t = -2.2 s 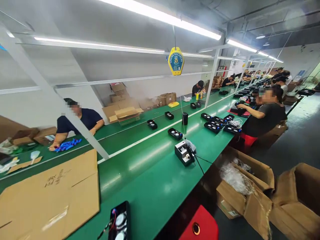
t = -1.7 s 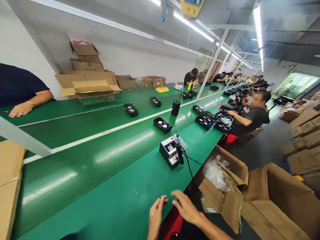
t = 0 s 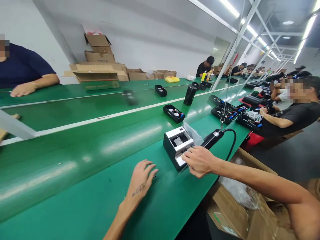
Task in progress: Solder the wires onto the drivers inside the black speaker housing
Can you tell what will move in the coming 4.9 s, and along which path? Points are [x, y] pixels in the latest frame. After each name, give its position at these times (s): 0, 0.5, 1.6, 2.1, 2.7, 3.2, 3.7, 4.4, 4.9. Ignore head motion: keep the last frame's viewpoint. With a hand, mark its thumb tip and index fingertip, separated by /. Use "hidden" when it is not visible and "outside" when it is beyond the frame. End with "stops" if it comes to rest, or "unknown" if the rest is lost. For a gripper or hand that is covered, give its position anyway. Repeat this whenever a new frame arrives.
black electric screwdriver: [210, 141] [198, 142] [192, 140] [195, 147] [215, 143] [204, 143] [197, 141] [193, 143] [190, 144]
thin metal screwdriver bit: [146, 182] [146, 182] [146, 182] [146, 182] [146, 182] [151, 179] [161, 167] [164, 169] [163, 171]
thin metal screwdriver bit: hidden [175, 169] [172, 168] [157, 163] [142, 159] [140, 168] stops
left hand: [156, 171]/[158, 168] [175, 173]/[176, 186] [171, 171]/[173, 181] [166, 175]/[169, 173] [140, 161]/[142, 165] [143, 175]/[145, 174] [156, 169]/[158, 173] [160, 171]/[163, 173] [155, 179]/[165, 176]
right hand: [190, 167]/[187, 163] [181, 168]/[180, 165] [177, 168]/[176, 164] [171, 175]/[173, 169] [194, 162]/[192, 158] [185, 168]/[183, 163] [177, 164]/[176, 160] [174, 166]/[173, 163] [171, 170]/[171, 166]

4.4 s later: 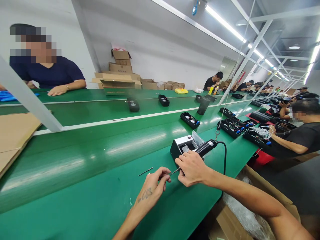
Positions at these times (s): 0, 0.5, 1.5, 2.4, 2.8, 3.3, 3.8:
black electric screwdriver: [202, 150] [201, 151] [206, 162] [219, 165] [208, 173] [206, 172] [204, 173]
thin metal screwdriver bit: [174, 172] [173, 173] [186, 183] [212, 180] [207, 184] [200, 190] [199, 190]
thin metal screwdriver bit: [146, 171] [146, 171] [146, 171] [146, 171] [150, 168] [152, 170] [157, 176]
left hand: [168, 175]/[171, 177] [164, 181]/[174, 179] [184, 185]/[178, 186] [150, 178]/[148, 177] [149, 171]/[150, 170] [152, 169]/[151, 170] [157, 175]/[155, 177]
right hand: [181, 172]/[181, 169] [179, 175]/[179, 172] [204, 151]/[204, 160] [208, 161]/[208, 158] [198, 172]/[198, 169] [196, 171]/[196, 169] [194, 171]/[194, 170]

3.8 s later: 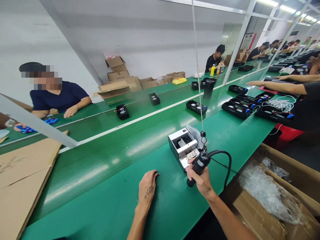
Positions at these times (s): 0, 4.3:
black electric screwdriver: [198, 167] [204, 148]
thin metal screwdriver bit: [187, 188] [203, 171]
thin metal screwdriver bit: [158, 173] [148, 193]
right hand: [187, 167]/[189, 165] [149, 190]/[148, 193]

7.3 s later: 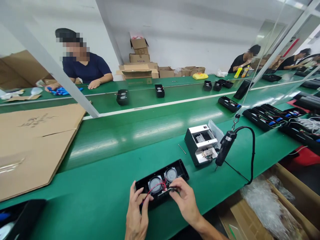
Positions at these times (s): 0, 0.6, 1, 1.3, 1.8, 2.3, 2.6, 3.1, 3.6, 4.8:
black speaker housing with two drivers: [161, 183] [163, 182] [164, 182] [164, 181] [162, 171] stops
left hand: [145, 199]/[146, 192] [154, 198]/[150, 184] [155, 198]/[158, 195] [154, 198]/[160, 194] [158, 186]/[155, 180] [158, 185]/[154, 182] stops
right hand: [170, 191]/[168, 190] [167, 188]/[161, 192] [169, 195]/[164, 200] [167, 198]/[161, 199] [160, 183]/[156, 178] [159, 184]/[156, 179] [161, 184]/[154, 177] [160, 185]/[155, 179] [160, 185]/[155, 179] [157, 186]/[152, 178]

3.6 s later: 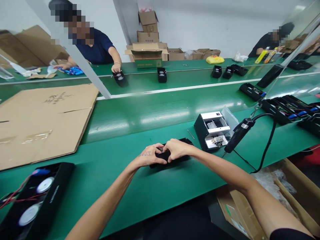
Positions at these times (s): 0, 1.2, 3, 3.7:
black electric screwdriver: [238, 135] [238, 135] [238, 137] [258, 130]
black speaker housing with two drivers: [170, 153] [170, 152] [182, 160] [182, 159]
left hand: [167, 163]/[161, 162] [167, 162]/[163, 161] [178, 168]/[178, 170] [179, 169]/[177, 169]
right hand: [169, 163]/[164, 157] [166, 163]/[161, 156] [221, 136]/[224, 134] [239, 127]/[244, 125]

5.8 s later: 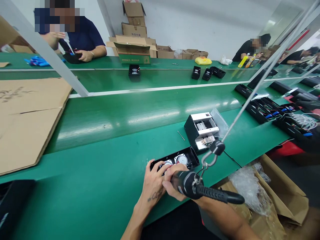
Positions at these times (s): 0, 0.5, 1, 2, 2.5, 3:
black electric screwdriver: [184, 182] [207, 153] [224, 131] [216, 157] hidden hidden
left hand: [167, 175]/[175, 172] [165, 177]/[166, 177] [178, 175]/[178, 169] [179, 172]/[180, 171] [180, 173]/[181, 172] [174, 173]/[175, 168]

